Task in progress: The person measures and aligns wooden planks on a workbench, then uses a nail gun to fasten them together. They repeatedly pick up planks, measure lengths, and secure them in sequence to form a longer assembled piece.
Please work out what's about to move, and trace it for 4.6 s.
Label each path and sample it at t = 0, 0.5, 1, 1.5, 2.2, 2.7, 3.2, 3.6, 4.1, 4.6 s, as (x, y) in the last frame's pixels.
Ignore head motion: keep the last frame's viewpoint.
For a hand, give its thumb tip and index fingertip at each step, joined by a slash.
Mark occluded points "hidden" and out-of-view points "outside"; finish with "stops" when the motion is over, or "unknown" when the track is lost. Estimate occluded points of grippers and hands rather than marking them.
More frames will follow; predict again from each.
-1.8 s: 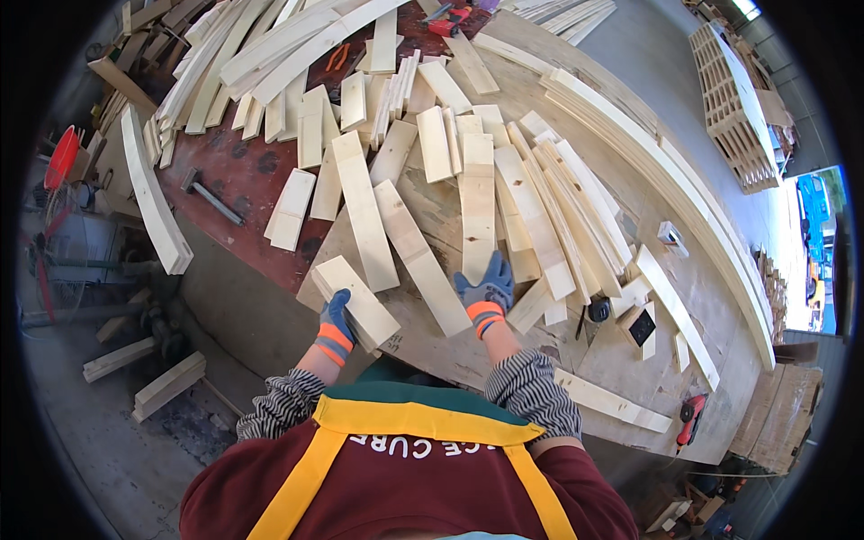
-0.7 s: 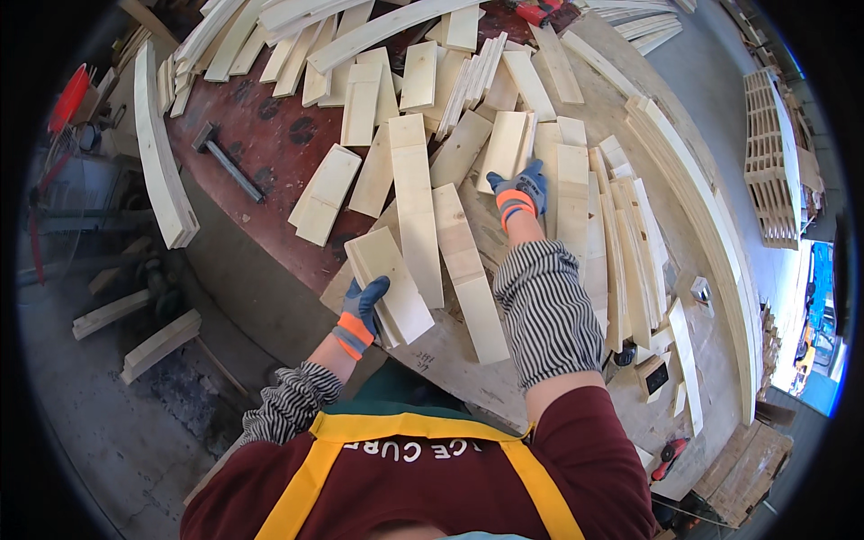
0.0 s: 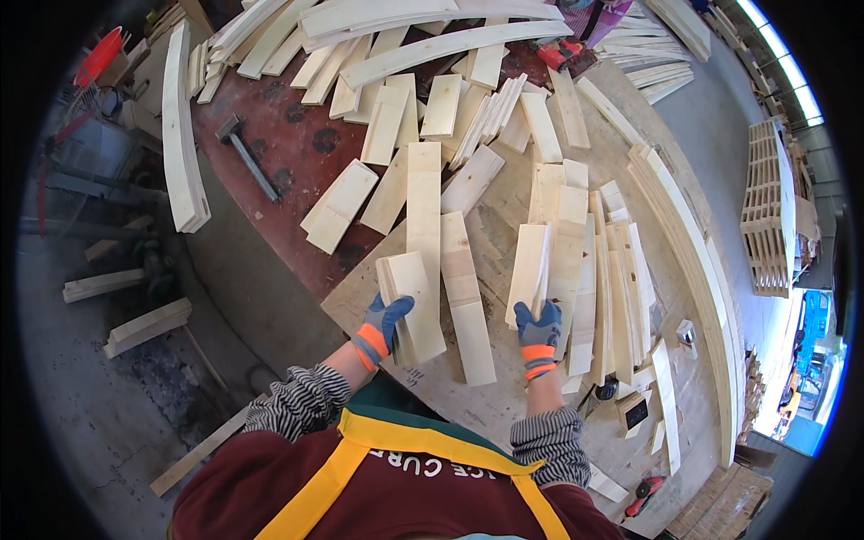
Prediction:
small stack of short wooden slats: (410, 308) (388, 293) (390, 306) (387, 296) (486, 354) (493, 359) (447, 358) (433, 365) (494, 401) (480, 399)
thin bundle of short wooden slats: (529, 273) (486, 276) stops
thick stack of short wooden slats: (490, 117) (490, 117) (491, 120) (590, 261) (501, 422) (510, 401) (506, 402) (528, 391) (527, 438) (491, 432)
left hand: (409, 300)/(408, 284) (380, 287)/(376, 272) (383, 308)/(378, 285) (381, 291)/(373, 275) (495, 389)/(477, 357) (498, 390)/(486, 362) (457, 376)/(443, 356) (437, 364)/(430, 349) (499, 436)/(509, 386) (472, 421)/(493, 392)
right hand: (518, 306)/(536, 300) (510, 233)/(534, 223) (482, 118)/(527, 110) (560, 299)/(602, 264) (490, 417)/(523, 397) (486, 410)/(509, 383) (493, 409)/(511, 380) (526, 394)/(530, 377) (513, 457)/(518, 424) (486, 441)/(499, 404)

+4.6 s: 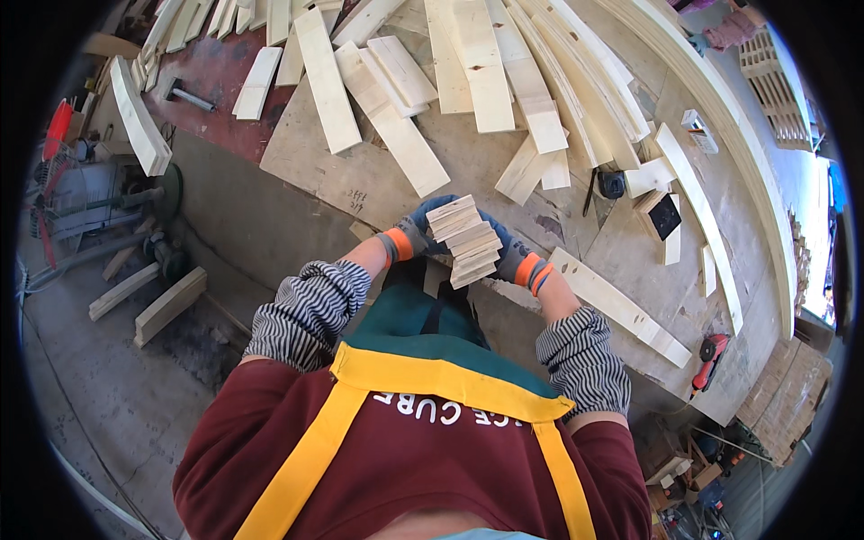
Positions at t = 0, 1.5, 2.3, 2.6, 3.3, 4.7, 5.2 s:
small stack of short wooden slats: (454, 219) (399, 26) stops
thick stack of short wooden slats: (473, 252) (427, 11) stops
wooden plank with striped end: (393, 121) (453, 207) (493, 252) (458, 220) (466, 216) (470, 220) (474, 220)
left hand: (453, 249)/(461, 203) (357, 139)/(333, 111) (463, 256)/(491, 221) (434, 230)/(456, 193) (445, 230)/(469, 193) (448, 233)/(471, 197) (451, 233)/(473, 196)
right hand: (470, 266)/(470, 212) (485, 279)/(494, 238) (538, 306)/(549, 271) (555, 286)/(578, 261) stops

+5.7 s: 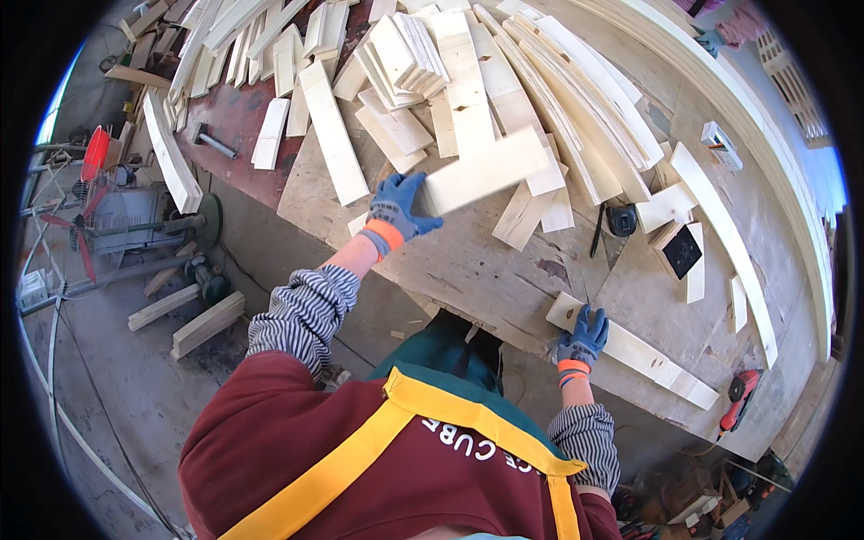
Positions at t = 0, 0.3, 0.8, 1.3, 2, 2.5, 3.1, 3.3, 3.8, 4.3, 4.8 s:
wooden plank with striped end: (452, 185) (458, 230) (473, 259) (471, 261) (471, 260) (471, 261) (477, 263) (483, 264) (486, 264) (473, 258) (473, 258)
wooden plank with dark knots: (636, 354) (636, 351) (637, 353) (635, 353) (635, 353) (638, 355) (640, 357) (641, 358) (652, 363) stops
left hand: (434, 223)/(418, 175) (431, 248)/(444, 201) (450, 272)/(475, 235) (448, 273)/(472, 236) (448, 273)/(473, 236) (448, 273)/(472, 236) (452, 278)/(475, 238) (463, 285)/(479, 236) (477, 294)/(489, 244) (512, 329)/(507, 287) (497, 392)/(486, 357)

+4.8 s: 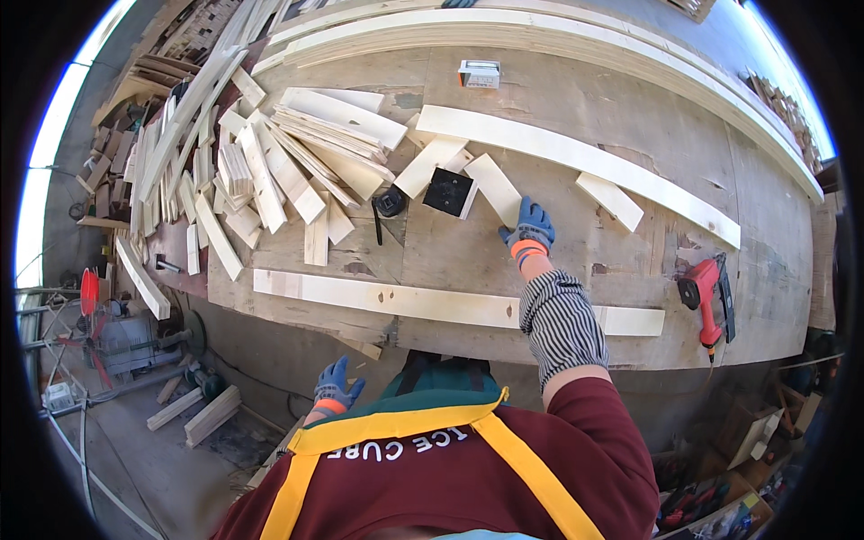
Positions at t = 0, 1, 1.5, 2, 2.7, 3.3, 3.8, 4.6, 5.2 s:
long tan wooden plank: (344, 165) (335, 156) (326, 185) (569, 329) (604, 318) (579, 319) (545, 316) (542, 319) (524, 317)
short pale wooden slat: (497, 190) (541, 220) (541, 220) (541, 220) (541, 220) (541, 220) (541, 220) (648, 317) (638, 323)
left hand: (364, 385)/(345, 358) (353, 366)/(341, 347) (359, 286)/(343, 260) (515, 346)/(516, 298) (546, 338)/(550, 293) (533, 339)/(538, 297) (502, 338)/(509, 294) (491, 331)/(500, 293) (480, 330)/(488, 291)
right hand: (506, 232)/(528, 199) (356, 201)/(369, 173) (386, 261)/(396, 257) (598, 359)/(603, 352) (648, 331)/(654, 324) (596, 338)/(609, 313) (568, 337)/(572, 301) (638, 328)/(656, 295) (648, 335)/(643, 304)

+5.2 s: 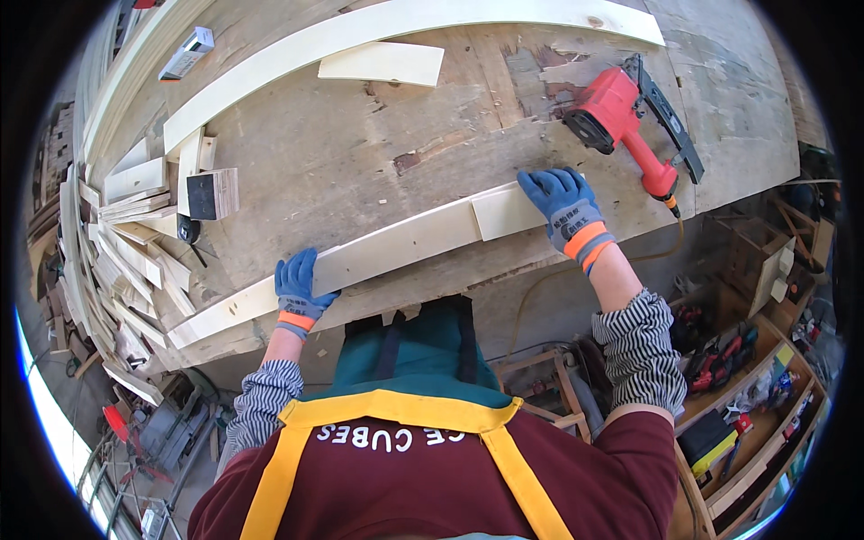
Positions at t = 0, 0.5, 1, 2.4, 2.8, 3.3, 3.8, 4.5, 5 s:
long tan wooden plank: (378, 251) (375, 249) (379, 248) (346, 263) stops
short pale wooden slat: (520, 207) (514, 206) (521, 200) (510, 206) stops
red pneumatic nail gun: (625, 121) (625, 121) (625, 121) (625, 121) (625, 121) (630, 124) (623, 113) (594, 254) (586, 267)
left hand: (336, 290)/(312, 252) (349, 290)/(317, 244) (473, 245)/(457, 188) (449, 245)/(437, 199) (449, 240)/(438, 200) (460, 240)/(443, 200) (468, 242)/(452, 198) stops
right hand: (554, 211)/(522, 173) (548, 213)/(528, 169) (560, 200)/(570, 193) (542, 207)/(553, 197) (540, 205)/(551, 198) (630, 166)/(654, 144) (626, 157)/(643, 119) (573, 303)/(571, 308) (561, 308)/(559, 296)

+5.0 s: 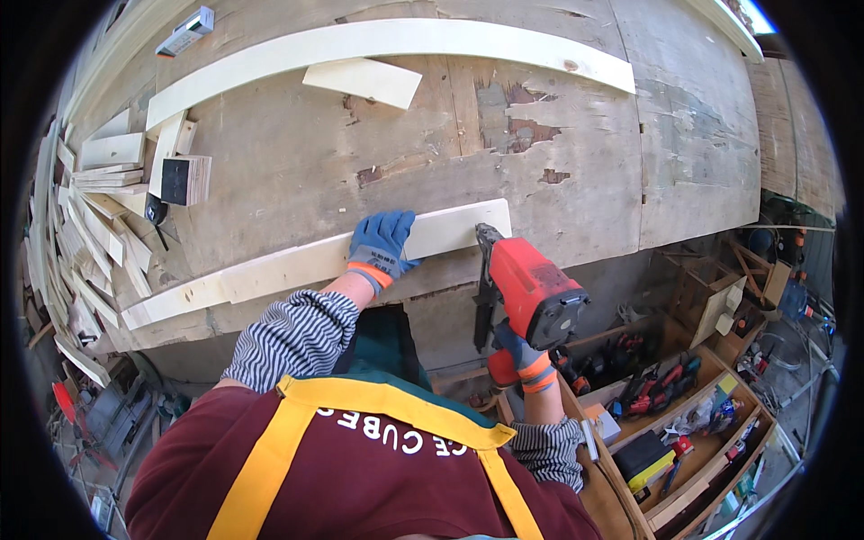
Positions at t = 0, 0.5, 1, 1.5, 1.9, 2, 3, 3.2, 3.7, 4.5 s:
long tan wooden plank: (300, 265) (300, 265) (300, 265) (300, 265) (313, 261) (313, 261) (317, 258) (314, 258) stops
red pneumatic nail gun: (524, 290) (494, 309) (460, 302) (476, 318) (465, 318) (458, 320) (413, 316) (377, 315) (355, 313) (321, 317)
left hand: (417, 257)/(409, 217) (417, 256)/(411, 213) (422, 258)/(413, 210) (395, 276)/(379, 213) (320, 278)/(307, 239) (321, 277)/(308, 238) (328, 281)/(315, 233) (302, 289)/(278, 234) (271, 289)/(256, 251) (280, 285)/(264, 246)
right hand: (497, 325)/(496, 314) (467, 335)/(470, 316) (442, 341)/(443, 321) (447, 353)/(450, 331) (437, 360)/(438, 342) (432, 357)/(434, 338) (398, 365)/(394, 340) (367, 358)/(360, 333) (346, 355)/(337, 328) (315, 358)/(312, 333)

